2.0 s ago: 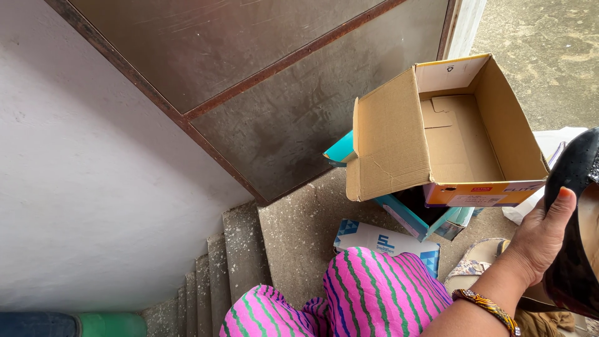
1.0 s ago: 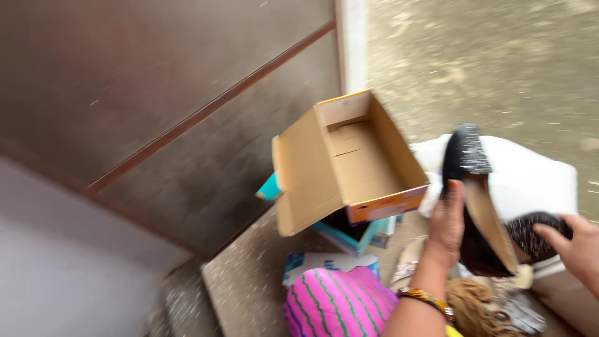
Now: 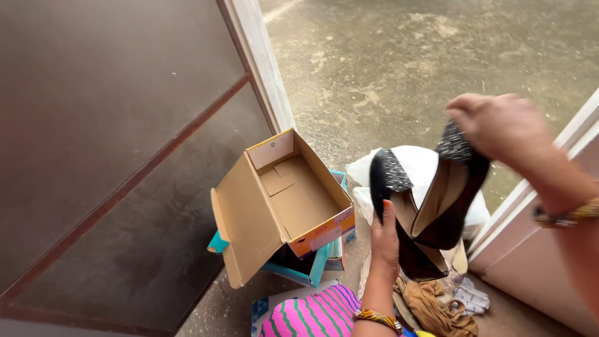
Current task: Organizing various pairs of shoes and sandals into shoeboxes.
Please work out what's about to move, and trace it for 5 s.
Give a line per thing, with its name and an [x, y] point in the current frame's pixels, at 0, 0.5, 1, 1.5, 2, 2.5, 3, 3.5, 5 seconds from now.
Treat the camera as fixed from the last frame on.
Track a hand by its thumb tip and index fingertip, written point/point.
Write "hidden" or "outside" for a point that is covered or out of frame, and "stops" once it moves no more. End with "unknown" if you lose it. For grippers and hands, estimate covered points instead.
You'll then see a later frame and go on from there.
black glitter-toe flat shoe: [404, 217] [427, 230] [413, 245] [408, 260] [404, 217] [414, 216] [409, 204] [445, 204] [430, 226]
black glitter-toe flat shoe: [451, 187] [459, 199] [480, 212] [464, 229] [438, 211] [433, 206] [435, 190] [431, 163] [402, 179]
left hand: [386, 202]/[385, 196] [398, 204]/[413, 206] [385, 206]/[431, 215] [408, 213]/[443, 224] [391, 206]/[414, 198] [410, 212]/[405, 193] [434, 217]/[396, 191] [455, 237]/[408, 195] [415, 211]/[392, 201]
right hand: [453, 114]/[459, 105] [465, 191]/[461, 183] [524, 211]/[473, 214] [498, 243]/[435, 251] [473, 194]/[468, 161] [444, 192]/[450, 162] [447, 177]/[420, 186] [449, 179]/[413, 183] [456, 199]/[436, 206]

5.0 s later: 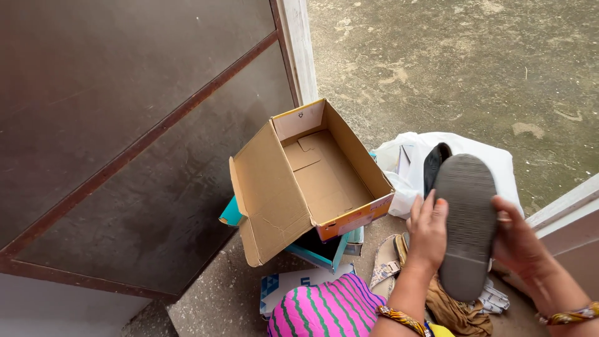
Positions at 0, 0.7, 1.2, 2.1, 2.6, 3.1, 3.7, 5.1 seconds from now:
black glitter-toe flat shoe: [465, 225] [470, 250] [467, 254] [457, 179] [303, 169] [296, 156] [298, 173] [298, 173]
black glitter-toe flat shoe: [435, 168] [427, 219] [441, 220] [431, 189] [290, 153] [288, 148] [289, 165] [289, 165]
orange and purple Flite shoebox: [323, 173] [323, 173] [323, 173] [323, 173] [303, 168] [307, 172] stops
gold strappy sandal: [402, 251] [402, 251] [402, 251] [402, 251] [402, 251] [402, 251] [402, 251] [410, 208]
gold strappy sandal: hidden hidden hidden hidden [397, 251] [397, 251] [397, 251] [418, 206]
brown cloth: [457, 311] [457, 311] [457, 311] [457, 311] [457, 311] [457, 311] [434, 294] [440, 209]
left hand: [452, 207]/[422, 191] [414, 207]/[403, 206] [420, 202]/[413, 201] [397, 190]/[403, 181] [278, 189]/[261, 176] [327, 177]/[320, 174] [313, 130]/[308, 121] [399, 179]/[406, 179]
right hand: [495, 199]/[467, 203] [468, 215]/[470, 196] [440, 228]/[444, 193] [455, 163]/[452, 151] [289, 160]/[301, 138] [334, 153]/[325, 143] [439, 310]/[434, 288] [450, 198]/[434, 197]

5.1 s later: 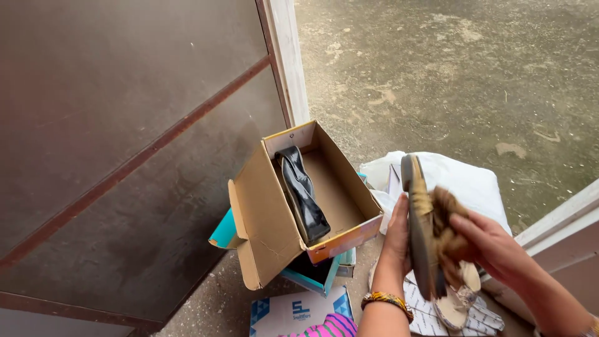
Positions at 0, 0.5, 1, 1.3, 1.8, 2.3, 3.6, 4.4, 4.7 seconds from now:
orange and purple Flite shoebox: [314, 195] [314, 195] [314, 195] [314, 195] [314, 195] [314, 195] [314, 195] [314, 193] [318, 182]
gold strappy sandal: [416, 227] [426, 260] [413, 230] [412, 232] [409, 234] [413, 230] [365, 158] [302, 183] [302, 183]
gold strappy sandal: [428, 227] [445, 261] [433, 232] [465, 204] [476, 205] [459, 207] [369, 178] [310, 180] [310, 180]
brown cloth: [451, 229] [420, 194] [489, 287] [503, 302] [513, 296] [505, 291] [428, 266] [404, 218] [460, 267]
left hand: [405, 199]/[410, 198] [395, 199]/[434, 201] [387, 196]/[416, 198] [373, 198]/[407, 187] [369, 199]/[405, 183] [376, 196]/[408, 182] [308, 166]/[313, 160] [281, 183]/[287, 179] [260, 202]/[258, 203]
right hand: [458, 217]/[441, 216] [427, 205]/[422, 190] [467, 262]/[466, 235] [497, 261]/[492, 238] [526, 256]/[511, 238] [500, 261]/[492, 239] [393, 200]/[409, 190] [390, 179]/[398, 177] [444, 236]/[442, 232]

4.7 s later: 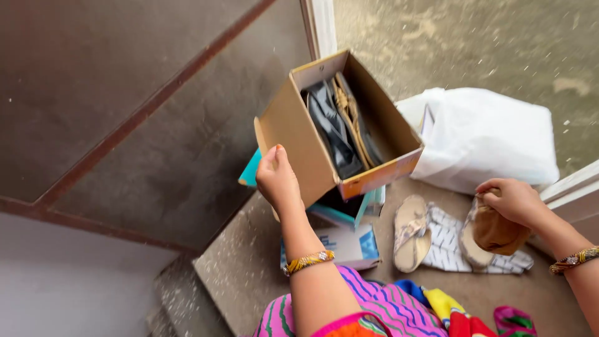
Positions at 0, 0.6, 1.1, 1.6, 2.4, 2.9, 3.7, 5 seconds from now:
orange and purple Flite shoebox: [346, 128] [334, 118] [341, 119] [339, 119] [333, 133] [337, 137] [336, 130] [206, 233]
brown cloth: [499, 229] [457, 244] [447, 239] stops
white and blue shoebox: [332, 248] [332, 248] [307, 226] [344, 234] [448, 295] [408, 264] stops
left hand: [281, 149]/[278, 151] [268, 187]/[269, 193] [250, 189]/[242, 189] [246, 183]/[241, 181] [222, 185]/[221, 174] [237, 188]/[220, 190] [232, 184]/[232, 180] [76, 269]/[90, 260]
right hand: [480, 196]/[478, 192] [418, 217]/[421, 209] [342, 238]/[351, 226] [380, 249]/[365, 218] [501, 325]/[484, 289] [417, 252]/[424, 263] [411, 244]/[415, 249] [276, 220]/[271, 201]

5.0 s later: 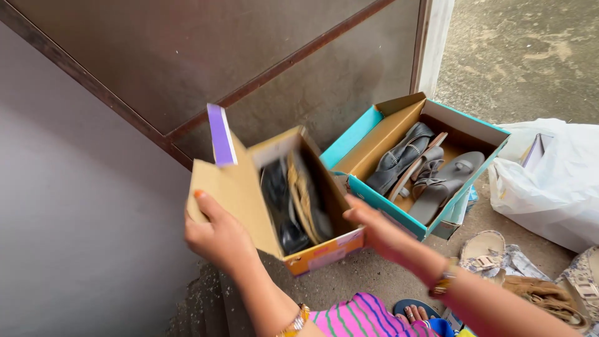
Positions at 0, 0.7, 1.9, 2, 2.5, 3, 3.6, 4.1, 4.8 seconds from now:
orange and purple Flite shoebox: [295, 201] [330, 244] stops
pair of grey sandals with brown soles: [435, 178] [435, 178] [444, 164] [437, 161] [435, 160] [363, 146] [330, 239] [334, 226] [324, 202]
left hand: [203, 194]/[209, 192] [268, 261]/[269, 261] [428, 196]/[406, 174] [419, 195]/[408, 185] [342, 174]/[333, 171] [339, 238]/[336, 239] [342, 252]/[342, 248] [352, 247]/[350, 244] [350, 229]/[348, 231]
right hand: [354, 212]/[349, 195] [389, 257]/[385, 253] [438, 191]/[429, 167] [444, 199]/[421, 164] [466, 166]/[438, 148] [430, 184]/[431, 143] [349, 245]/[359, 215] [361, 241]/[369, 221] [360, 239]/[370, 221]

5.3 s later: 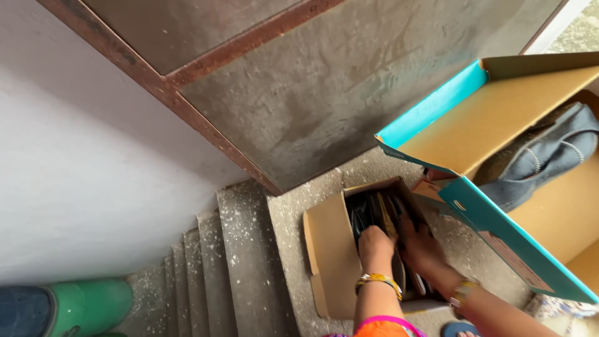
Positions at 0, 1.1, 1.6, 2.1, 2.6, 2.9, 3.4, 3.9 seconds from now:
orange and purple Flite shoebox: [386, 248] [381, 224] [380, 256] [381, 250] [388, 254] [384, 245] [377, 248] [363, 244]
pair of grey sandals with brown soles: [408, 239] [420, 268] [420, 268] hidden hidden hidden hidden hidden
left hand: [397, 235]/[384, 239] [317, 237]/[312, 258] [303, 275]/[322, 277] [389, 252]/[379, 251] [386, 281]/[346, 249] [391, 276]/[344, 238] [394, 281]/[348, 239] [380, 262]/[344, 236]
right hand: [407, 240]/[410, 222] [438, 254]/[437, 244] [429, 278]/[429, 270] [415, 256]/[410, 246] [412, 255]/[416, 238] [414, 268]/[411, 260] [405, 270]/[409, 263] [384, 270]/[385, 263]

